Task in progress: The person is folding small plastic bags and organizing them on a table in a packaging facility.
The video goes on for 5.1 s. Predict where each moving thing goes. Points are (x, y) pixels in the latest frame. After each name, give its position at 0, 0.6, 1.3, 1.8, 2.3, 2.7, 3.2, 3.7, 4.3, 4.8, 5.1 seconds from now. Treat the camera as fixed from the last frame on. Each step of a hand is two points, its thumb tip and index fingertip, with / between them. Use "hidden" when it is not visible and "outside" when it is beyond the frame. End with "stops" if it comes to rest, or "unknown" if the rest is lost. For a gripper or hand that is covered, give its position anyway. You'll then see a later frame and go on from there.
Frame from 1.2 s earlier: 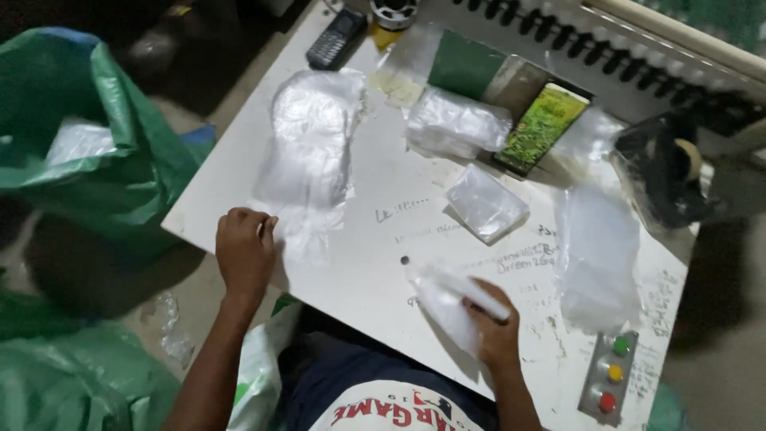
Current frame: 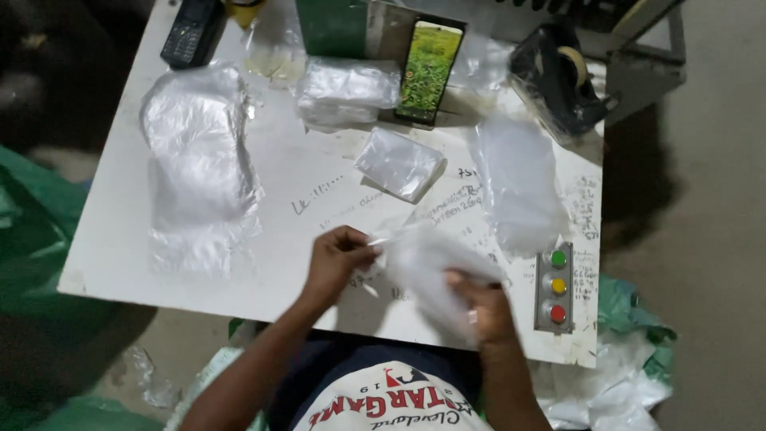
bundle of clear plastic bags: (440, 275) (416, 272) (417, 228) (340, 254) (329, 211) (322, 210) stops
bundle of clear plastic bags: (519, 186) (519, 186) (519, 186) (519, 186) (509, 186) (506, 180) (464, 248) (452, 261) (417, 239) (422, 261) (431, 253)
single clear plastic bag: (389, 254) (409, 264) hidden hidden hidden hidden hidden hidden hidden hidden hidden
left hand: (374, 252)/(369, 246) (383, 253)/(402, 239) (421, 281)/(424, 277) (348, 245)/(361, 218) (335, 209)/(310, 176) (379, 238)/(366, 206) (455, 269)/(419, 231) (452, 284)/(455, 261) (412, 236)/(398, 216) (402, 254)/(400, 255) (265, 235)/(250, 222)
right hand: (440, 273)/(446, 256) (425, 260)/(416, 246) (432, 252)/(415, 243) (363, 237)/(353, 238) (516, 178)/(561, 163) (501, 182)/(541, 158) (456, 252)/(469, 241) (470, 285)/(460, 273) (409, 287)/(410, 244) (412, 279)/(431, 247) (427, 262)/(437, 252)

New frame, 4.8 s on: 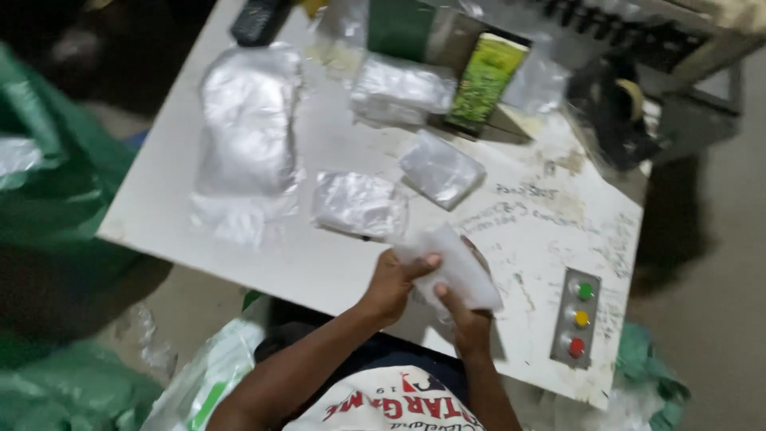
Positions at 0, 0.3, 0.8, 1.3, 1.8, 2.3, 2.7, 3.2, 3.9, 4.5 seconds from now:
bundle of clear plastic bags: (452, 271) (454, 266) (484, 291) (516, 304) (557, 304) (509, 303) (509, 285) (521, 247) (478, 283) (508, 309)
single clear plastic bag: hidden hidden (324, 219) (455, 278) (459, 260) (453, 288) (463, 246) hidden hidden hidden
left hand: (437, 259)/(434, 260) (304, 218)/(292, 203) (347, 238)/(357, 233) (450, 242)/(459, 255) (438, 252)/(426, 250) (451, 274)/(436, 271) (468, 274)/(483, 276) (503, 298)/(507, 291) (457, 309)/(472, 279) (492, 303)/(494, 299)
right hand: (440, 286)/(462, 259) (455, 273)/(465, 265) (484, 316)/(497, 283) (504, 321)/(505, 296) (525, 303)/(542, 289) (497, 295)/(490, 290) (493, 286)/(499, 264) (512, 264)/(505, 272) (532, 270)/(541, 242) (494, 310)/(506, 274)

